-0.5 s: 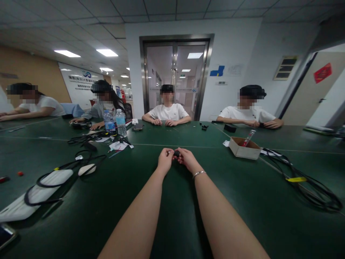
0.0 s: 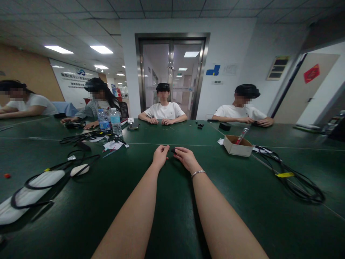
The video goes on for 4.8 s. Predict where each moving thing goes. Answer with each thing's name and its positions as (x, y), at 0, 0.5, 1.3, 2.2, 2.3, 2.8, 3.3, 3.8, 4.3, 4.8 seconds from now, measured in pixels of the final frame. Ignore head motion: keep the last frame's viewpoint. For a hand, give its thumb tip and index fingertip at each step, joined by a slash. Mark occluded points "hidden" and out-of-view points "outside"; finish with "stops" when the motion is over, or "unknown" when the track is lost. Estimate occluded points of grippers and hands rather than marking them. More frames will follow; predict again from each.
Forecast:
left hand: (169, 146)/(168, 150) (171, 150)/(171, 149) (171, 148)/(170, 150) (166, 146)/(168, 157) (166, 146)/(168, 157) (165, 146)/(167, 159) (171, 150)/(170, 154) (168, 147)/(170, 150) stops

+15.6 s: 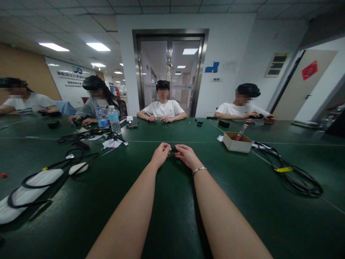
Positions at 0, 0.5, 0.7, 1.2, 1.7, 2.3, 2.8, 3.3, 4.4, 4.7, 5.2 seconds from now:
left hand: (170, 147)/(170, 147) (169, 145)/(169, 152) (168, 144)/(167, 156) (168, 144)/(167, 155) (169, 144)/(168, 154) (190, 202)/(215, 182) unknown
right hand: (175, 147)/(176, 146) (174, 149)/(175, 146) (173, 149)/(174, 147) (173, 150)/(174, 147) (169, 152)/(170, 148) (171, 147)/(171, 147) (170, 149)/(170, 148) (169, 149)/(170, 148) (174, 147)/(174, 146) stops

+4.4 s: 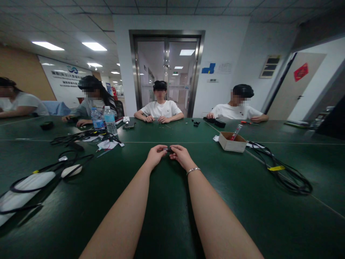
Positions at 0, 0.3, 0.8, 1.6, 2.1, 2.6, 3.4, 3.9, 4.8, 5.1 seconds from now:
left hand: (168, 151)/(167, 148) (167, 150)/(166, 147) (167, 149)/(166, 150) (166, 147)/(165, 154) (165, 146)/(164, 154) (165, 146)/(166, 147) stops

